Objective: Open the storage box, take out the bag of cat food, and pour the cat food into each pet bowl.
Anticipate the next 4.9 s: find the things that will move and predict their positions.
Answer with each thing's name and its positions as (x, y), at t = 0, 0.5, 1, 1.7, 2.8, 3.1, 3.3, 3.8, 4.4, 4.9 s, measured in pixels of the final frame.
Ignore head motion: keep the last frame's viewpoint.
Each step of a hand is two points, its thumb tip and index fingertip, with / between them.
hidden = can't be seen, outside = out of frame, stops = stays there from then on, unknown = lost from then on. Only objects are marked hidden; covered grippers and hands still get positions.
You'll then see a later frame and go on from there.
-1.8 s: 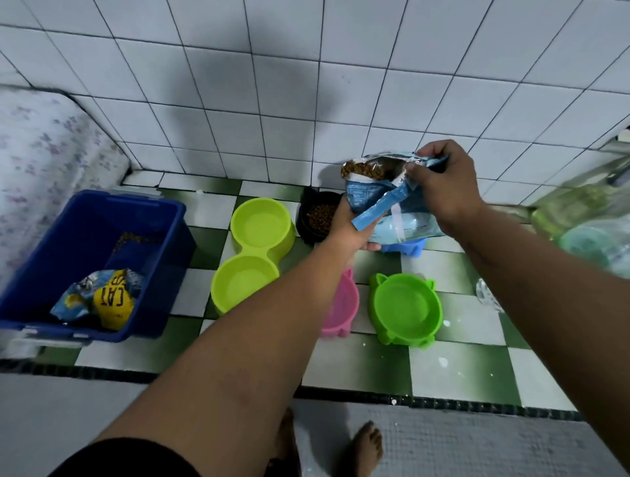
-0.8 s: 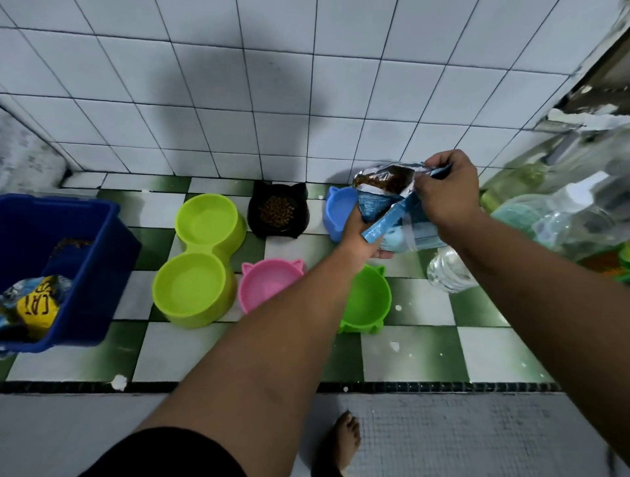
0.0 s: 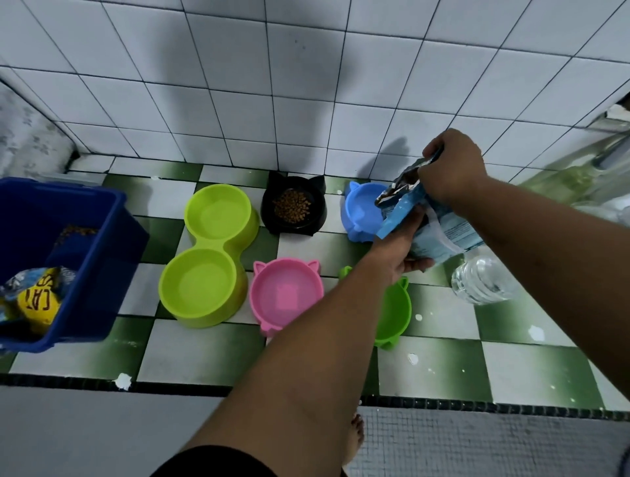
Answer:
light blue foil cat food bag: (429, 216) (431, 216) (439, 220) (436, 220) (437, 221) (439, 221) (439, 212) (418, 210) (361, 304) (354, 310)
left hand: (424, 201)/(423, 222) (436, 200)/(432, 217) (445, 200)/(436, 220) (444, 201)/(440, 220) (435, 202)/(437, 223) (439, 206)/(430, 226) (438, 199)/(427, 211) (408, 210)/(379, 200) (364, 301)/(355, 298) (345, 299)/(358, 304)
right hand: (431, 166)/(428, 151) (424, 166)/(419, 154) (430, 171)/(425, 161) (426, 173)/(420, 162) (423, 175)/(418, 164) (441, 177)/(434, 164) (464, 174)/(459, 161) (454, 183)/(457, 161) (373, 258)/(358, 241) (332, 266)/(320, 251)

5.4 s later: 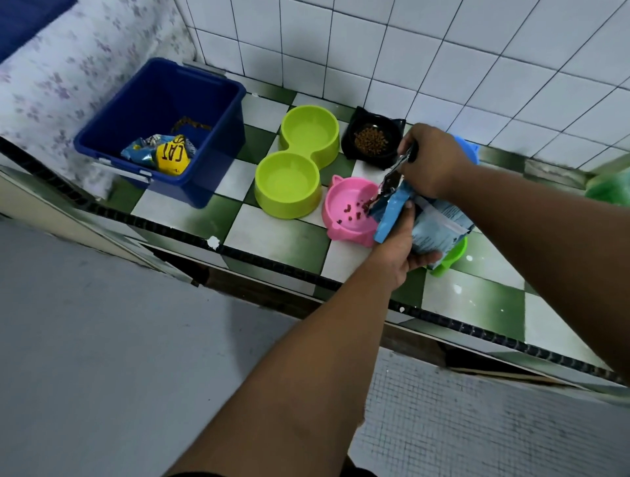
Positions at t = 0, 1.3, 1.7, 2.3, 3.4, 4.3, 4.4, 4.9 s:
light blue foil cat food bag: (421, 213) (420, 218) (421, 222) (441, 199) (520, 258) (503, 264) stops
left hand: (417, 198)/(426, 220) (410, 198)/(421, 220) (412, 206)/(420, 224) (427, 207)/(415, 197) (542, 240)/(510, 256) (494, 242)/(500, 263) (492, 241)/(502, 264) (489, 240)/(491, 267)
right hand: (410, 163)/(403, 153) (402, 168)/(398, 158) (409, 172)/(407, 161) (476, 158)/(474, 146) (529, 206)/(523, 189) (499, 208)/(492, 197) (495, 207)/(493, 196) (491, 211)/(493, 200)

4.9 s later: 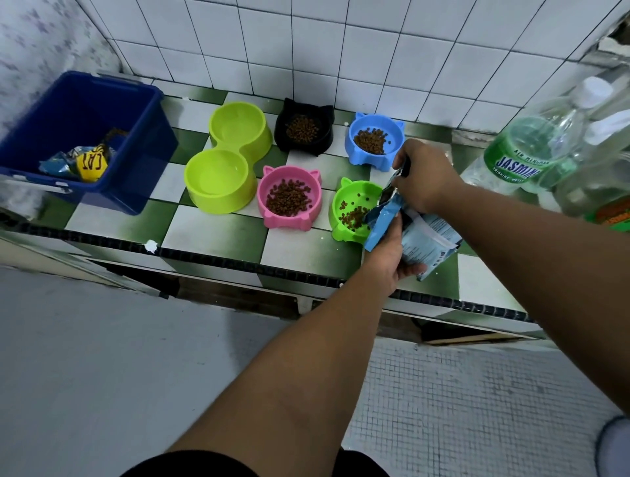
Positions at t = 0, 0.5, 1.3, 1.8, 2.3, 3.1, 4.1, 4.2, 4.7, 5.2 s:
light blue foil cat food bag: (415, 228) (418, 226) (417, 226) (423, 229) (428, 224) (405, 190) (148, 78) (111, 65) (40, 62) (67, 90)
left hand: (402, 206)/(415, 232) (404, 203)/(413, 231) (405, 205)/(413, 232) (411, 214)/(411, 240) (420, 228)/(405, 223) (384, 196)/(368, 181) (116, 62)/(128, 71) (77, 43)/(90, 52) (20, 49)/(34, 53) (54, 87)/(64, 83)
right hand: (398, 178)/(397, 168) (402, 176)/(401, 165) (405, 173)/(407, 165) (420, 181)/(421, 172) (456, 188)/(468, 179) (444, 171)/(462, 163) (166, 41)/(186, 29) (125, 26)/(147, 14) (34, 33)/(59, 23) (68, 74)/(81, 61)

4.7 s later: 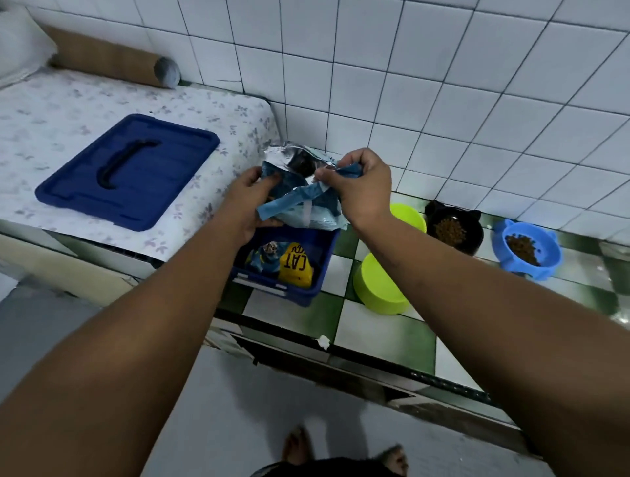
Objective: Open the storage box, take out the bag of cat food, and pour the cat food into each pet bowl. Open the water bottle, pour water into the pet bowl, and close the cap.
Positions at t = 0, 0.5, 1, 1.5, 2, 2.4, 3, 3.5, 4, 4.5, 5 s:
light blue foil cat food bag: (303, 190) (292, 202) (282, 223) (292, 232) (291, 233) (287, 231) (287, 231) (287, 231) (287, 231) (287, 231) hidden
left hand: (281, 175)/(281, 174) (273, 195)/(277, 190) (263, 207)/(258, 176) (284, 236)/(288, 221) (273, 220)/(284, 220) (269, 193)/(274, 190) (271, 195)/(276, 193) (384, 208)/(388, 206) (555, 281)/(562, 279) outside outside
right hand: (318, 173)/(343, 168) (303, 192)/(322, 184) (301, 220)/(292, 200) (305, 236)/(298, 229) (306, 225)/(302, 220) (295, 197)/(294, 198) (298, 196)/(297, 199) (398, 212)/(400, 218) (617, 288)/(612, 294) outside outside

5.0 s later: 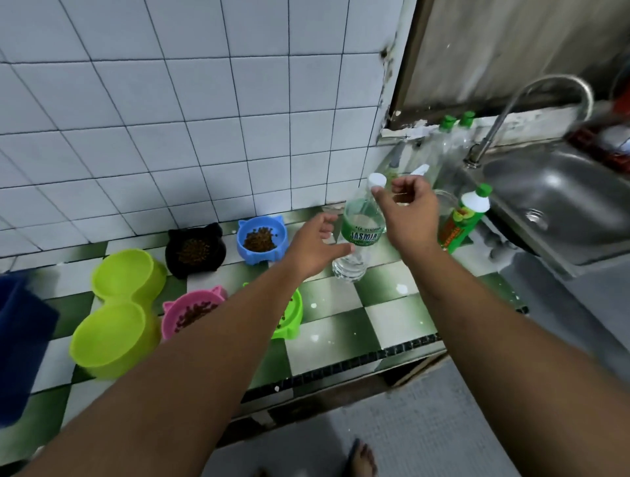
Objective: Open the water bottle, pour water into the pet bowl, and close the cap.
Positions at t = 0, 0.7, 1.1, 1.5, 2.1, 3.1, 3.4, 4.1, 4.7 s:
clear water bottle with green label: (361, 228) (363, 228) (357, 230) (352, 232) (352, 230) (343, 227) (340, 231) (340, 231) (346, 219)
white bottle cap: (377, 181) (376, 179) (371, 174) (360, 175) (363, 174) (379, 266) (364, 294) (365, 307) (364, 307)
left hand: (353, 249)/(336, 221) (381, 241)/(361, 215) (371, 245)/(353, 217) (366, 247)/(348, 219) (366, 247)/(347, 221) (358, 242)/(336, 217) (356, 246)/(333, 220) (355, 244)/(331, 218) (360, 237)/(331, 212)
right hand: (376, 185)/(391, 185) (371, 186)/(372, 179) (360, 183)/(367, 170) (359, 181)/(354, 164) (363, 181)/(365, 160) (376, 265)/(378, 262) (363, 297)/(365, 291) (363, 314)/(368, 307) (336, 248)/(358, 210)

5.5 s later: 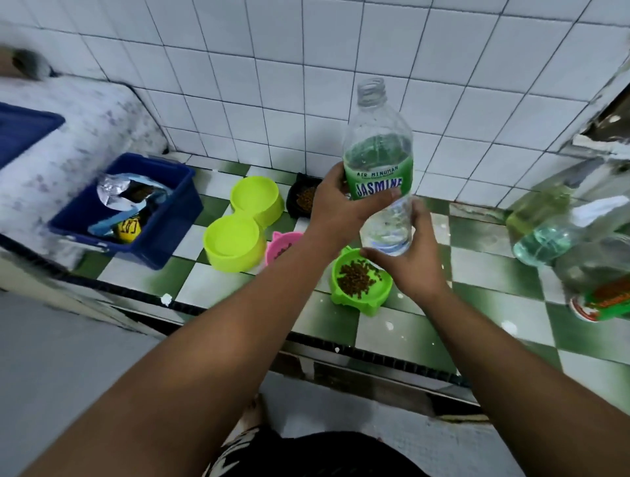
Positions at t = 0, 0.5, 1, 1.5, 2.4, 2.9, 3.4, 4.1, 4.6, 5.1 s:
clear water bottle with green label: (380, 175) (316, 152) (310, 171) (310, 185) (309, 190) (312, 195) (313, 195) (313, 194) (313, 195) (318, 181)
left hand: (395, 197)/(368, 173) (311, 138)/(303, 127) (291, 149)/(288, 153) (289, 166)/(290, 170) (283, 173)/(288, 179) (285, 177)/(290, 185) (285, 178)/(294, 189) (285, 180)/(296, 192) (286, 183)/(297, 194) (296, 149)/(300, 167)
right hand: (361, 248)/(403, 202) (315, 222)/(338, 192) (328, 222)/(352, 190) (339, 229)/(356, 194) (345, 228)/(360, 191) (350, 230)/(363, 192) (352, 227)/(362, 191) (352, 222)/(360, 188) (351, 223)/(359, 188) (349, 231)/(364, 195)

